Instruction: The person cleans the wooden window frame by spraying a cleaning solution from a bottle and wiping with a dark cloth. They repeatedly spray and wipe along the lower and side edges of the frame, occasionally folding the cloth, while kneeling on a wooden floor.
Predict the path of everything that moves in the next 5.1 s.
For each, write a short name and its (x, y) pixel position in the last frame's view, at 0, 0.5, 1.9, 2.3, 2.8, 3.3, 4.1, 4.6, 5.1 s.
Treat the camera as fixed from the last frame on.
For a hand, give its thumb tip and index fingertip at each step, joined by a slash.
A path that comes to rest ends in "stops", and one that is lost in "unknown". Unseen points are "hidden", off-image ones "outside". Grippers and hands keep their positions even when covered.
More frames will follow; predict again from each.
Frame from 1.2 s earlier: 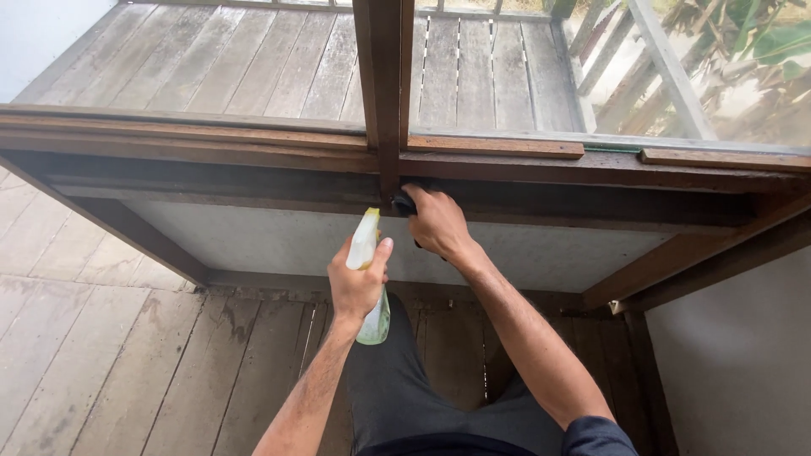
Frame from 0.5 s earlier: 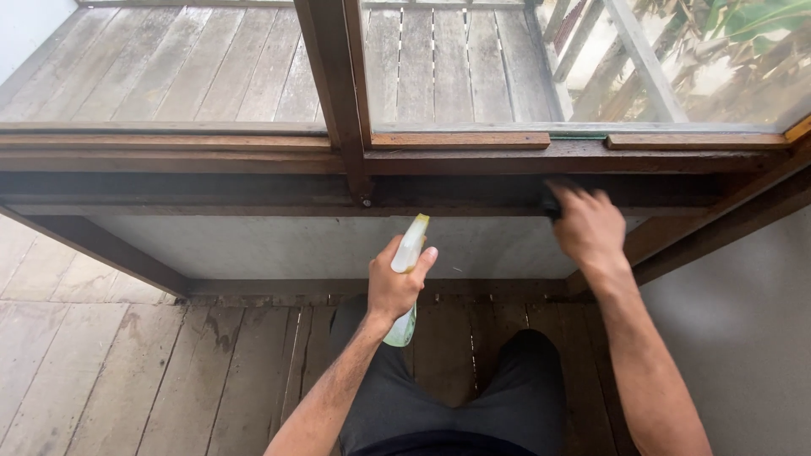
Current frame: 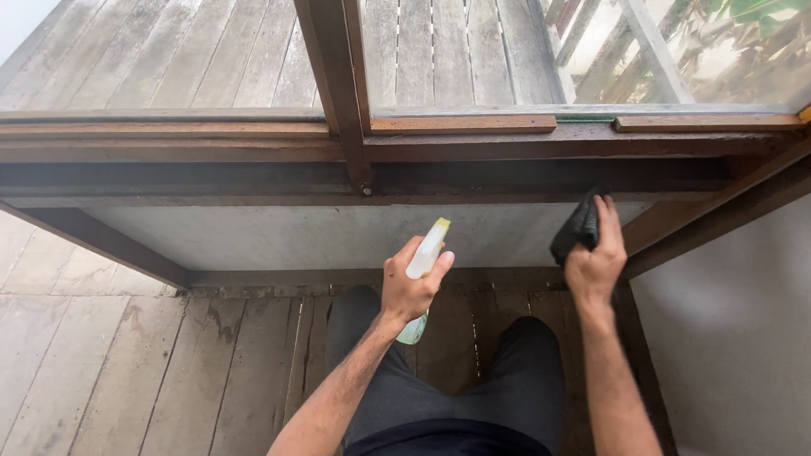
spray bottle with yellow nozzle: (422, 276) (347, 285) (322, 286) (354, 280) (365, 291) (334, 295) (410, 273) (425, 277) (381, 279)
dark cloth: (577, 229) (394, 220) (369, 213) (425, 224) (561, 222) (425, 224) (522, 222) (601, 239) (533, 223)
left hand: (449, 254)/(440, 250) (363, 255)/(355, 251) (335, 253)/(327, 247) (372, 250)/(362, 244) (382, 267)/(375, 261) (350, 268)/(342, 259) (436, 253)/(427, 241) (448, 256)/(439, 247) (403, 254)/(395, 246)
right hand: (594, 239)/(595, 198) (391, 231)/(397, 193) (379, 231)/(362, 197) (445, 219)/(407, 204) (568, 236)/(559, 201) (426, 230)/(425, 200) (535, 230)/(503, 213) (602, 240)/(629, 214) (530, 223)/(560, 196)

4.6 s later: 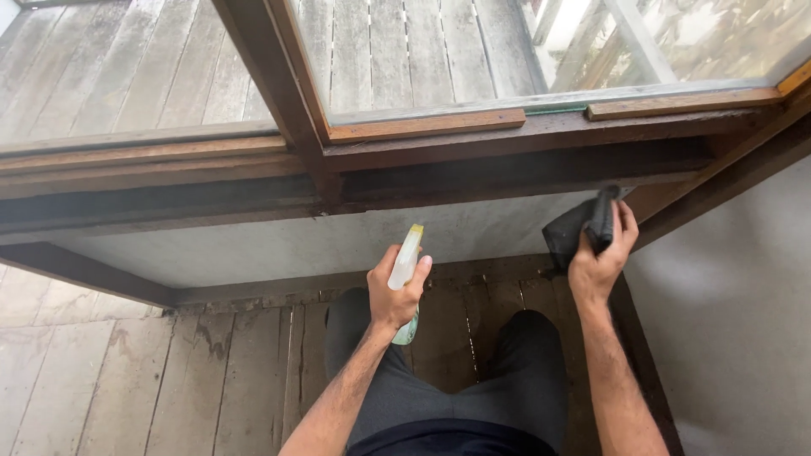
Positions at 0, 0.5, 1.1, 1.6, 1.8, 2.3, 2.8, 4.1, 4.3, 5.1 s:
spray bottle with yellow nozzle: (405, 282) (359, 290) (337, 296) (407, 277) (415, 279) (376, 287) (349, 284) (485, 266) (485, 266) (406, 269)
dark cloth: (583, 228) (514, 216) (371, 222) (565, 205) (630, 209) (405, 220) (367, 200) (586, 248) (576, 235) (474, 213)
left hand: (428, 259)/(418, 249) (379, 262)/(372, 254) (355, 268)/(345, 256) (436, 257)/(425, 244) (444, 259)/(433, 248) (395, 263)/(385, 250) (368, 256)/(361, 261) (513, 249)/(500, 242) (514, 249)/(499, 240) (431, 247)/(421, 237)
right hand: (585, 229)/(609, 200) (511, 216)/(539, 186) (395, 231)/(358, 209) (576, 208)/(557, 193) (622, 220)/(659, 192) (406, 229)/(405, 198) (384, 210)/(362, 180) (596, 246)/(605, 221) (579, 235)/(591, 205) (467, 216)/(489, 190)

